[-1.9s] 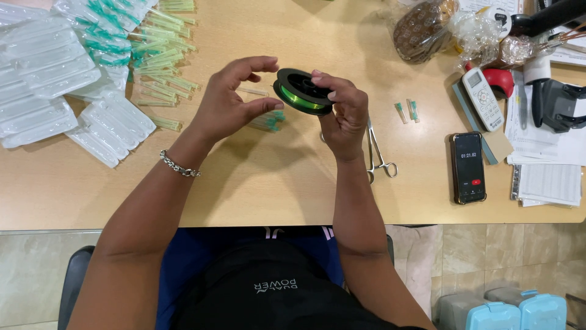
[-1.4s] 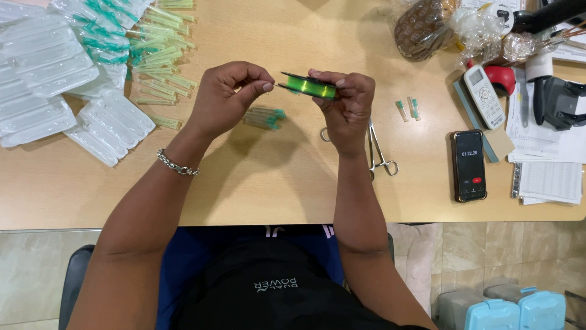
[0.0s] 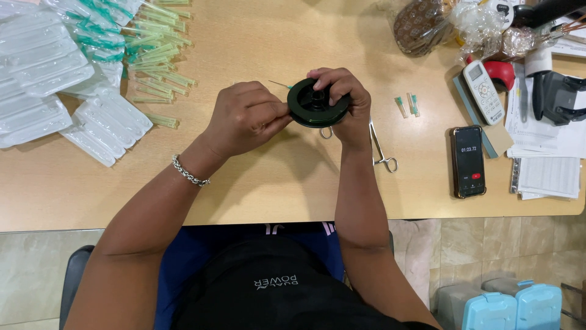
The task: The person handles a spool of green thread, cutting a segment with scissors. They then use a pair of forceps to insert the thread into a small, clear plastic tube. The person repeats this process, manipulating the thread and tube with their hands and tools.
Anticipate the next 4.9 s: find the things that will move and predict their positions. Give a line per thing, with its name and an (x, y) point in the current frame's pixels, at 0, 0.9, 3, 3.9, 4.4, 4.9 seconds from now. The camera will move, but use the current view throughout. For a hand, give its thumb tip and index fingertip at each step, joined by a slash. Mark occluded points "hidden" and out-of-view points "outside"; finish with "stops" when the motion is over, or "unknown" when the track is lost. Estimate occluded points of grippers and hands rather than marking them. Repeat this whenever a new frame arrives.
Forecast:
black spool of green thread: (318, 103) (315, 89) (303, 152) (342, 91) (341, 64) (333, 66)
left hand: (292, 110)/(289, 110) (295, 113)/(292, 115) outside (311, 68)/(312, 72) (300, 57)/(301, 60) (292, 60)/(294, 66)
right hand: (317, 97)/(334, 106) (335, 89)/(328, 95) (294, 126)/(285, 132) (349, 83)/(360, 60) (352, 60)/(362, 47) (351, 86)/(362, 70)

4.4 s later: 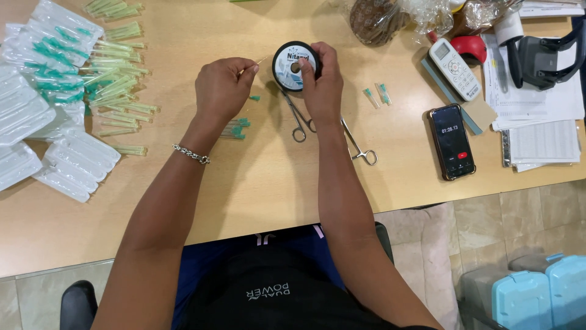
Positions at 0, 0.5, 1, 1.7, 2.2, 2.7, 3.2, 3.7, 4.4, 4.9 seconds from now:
small steel scissors: (298, 117) (298, 117) (296, 122) (298, 123) (269, 108) (260, 86) (283, 136) stops
thin green thread segment: hidden hidden hidden hidden hidden hidden (275, 103) (231, 106) (235, 105) hidden
left hand: (254, 67)/(257, 70) (247, 71)/(252, 77) (245, 69)/(250, 75) (247, 69)/(253, 75) (245, 67)/(250, 74) (243, 63)/(247, 62) (256, 97)/(258, 93) (229, 106)/(231, 111) (237, 110)/(231, 101) (230, 102)/(226, 107)
right hand: (304, 61)/(313, 47) (309, 87)/(316, 70) (315, 140)/(311, 121) (317, 139)/(318, 124) (277, 114)/(278, 123) (270, 106)/(270, 105) (291, 113)/(295, 105) (233, 113)/(232, 102) (239, 103)/(237, 105) (254, 100)/(254, 100)

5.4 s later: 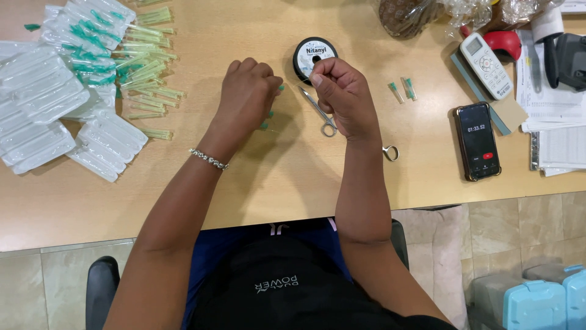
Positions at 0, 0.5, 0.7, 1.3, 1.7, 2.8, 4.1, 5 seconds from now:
needle with green hub: (280, 88) (259, 64) (239, 70) (219, 71) (219, 69) (219, 72) stops
left hand: (275, 87)/(271, 94) (253, 71)/(256, 59) (245, 77)/(242, 56) (226, 76)/(221, 63) (228, 74)/(222, 63) (229, 77)/(221, 68) (229, 76)/(220, 69) (232, 79)/(224, 72)
right hand: (313, 77)/(316, 81) (303, 70)/(304, 71) (277, 84)/(276, 84) (265, 99)/(262, 104) (264, 99)/(264, 105) (264, 103)/(264, 108) (265, 103)/(262, 108) (251, 101)/(251, 96)

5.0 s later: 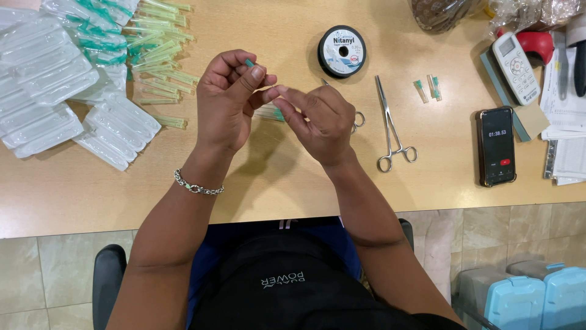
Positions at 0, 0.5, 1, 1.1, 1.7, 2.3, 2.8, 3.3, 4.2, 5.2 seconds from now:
needle with green hub: (251, 64) (242, 61) (232, 54) (233, 55) (255, 66) (297, 104) (290, 99) (293, 101) (298, 105) (287, 109)
thin green thread segment: (272, 87) hidden hidden hidden (268, 139) (303, 88) (295, 93) (288, 98) (304, 88) hidden
left hand: (262, 69)/(253, 60) (253, 64)/(243, 57) (243, 58)/(232, 41) (247, 61)/(232, 38) (264, 71)/(244, 44) (300, 111)/(291, 75) (294, 104)/(291, 92) (301, 111)/(296, 102) (301, 111)/(298, 99) (282, 93)/(285, 87)
right hand: (279, 95)/(281, 91) (287, 95)/(290, 105) (286, 96)/(286, 96) (283, 97)/(284, 98) (273, 110)/(294, 80) (310, 84)/(308, 86) (401, 42)/(398, 40) (292, 93)/(291, 86) (346, 54)/(343, 53) (340, 58)/(370, 27)

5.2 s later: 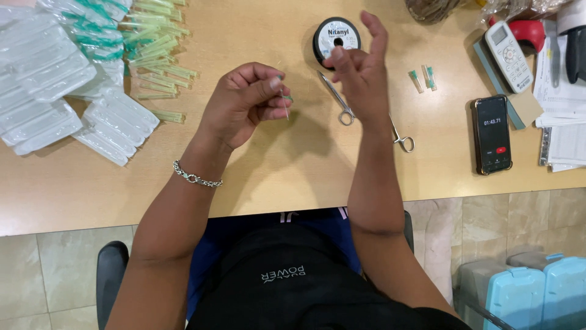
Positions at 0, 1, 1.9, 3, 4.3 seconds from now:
long steel forceps: (395, 128) (386, 116) (370, 101) (253, 83) (255, 78)
needle with green hub: (284, 99) (265, 58) (249, 49) (239, 41) (237, 41)
left hand: (279, 83)/(281, 78) (252, 59)/(248, 54) (237, 52)/(233, 49) (228, 46)/(224, 47) (217, 37)/(234, 35)
right hand: (334, 47)/(363, 16) (388, 153)/(404, 131) (349, 148)/(373, 143) (260, 146)/(278, 139) (260, 142)/(280, 135)

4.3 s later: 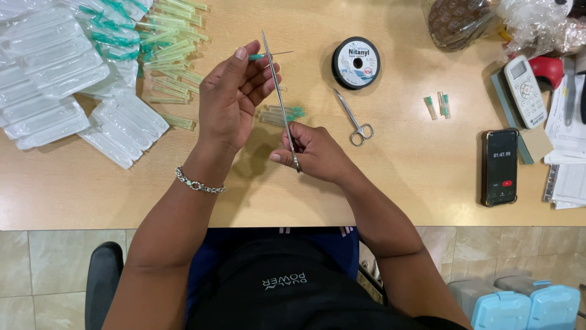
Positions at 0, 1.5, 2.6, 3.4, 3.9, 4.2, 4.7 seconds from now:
left hand: (243, 51)/(259, 48) (238, 51)/(254, 47) (256, 62)/(261, 57) (259, 63)/(267, 66) (261, 64)/(266, 67) (258, 64)/(265, 69) (258, 69)/(261, 73)
right hand: (272, 157)/(293, 152) (269, 155)/(296, 143) (273, 159)/(295, 152) (278, 166)/(295, 159) (277, 163)/(297, 158) (277, 163)/(298, 159) (275, 170)/(295, 166)

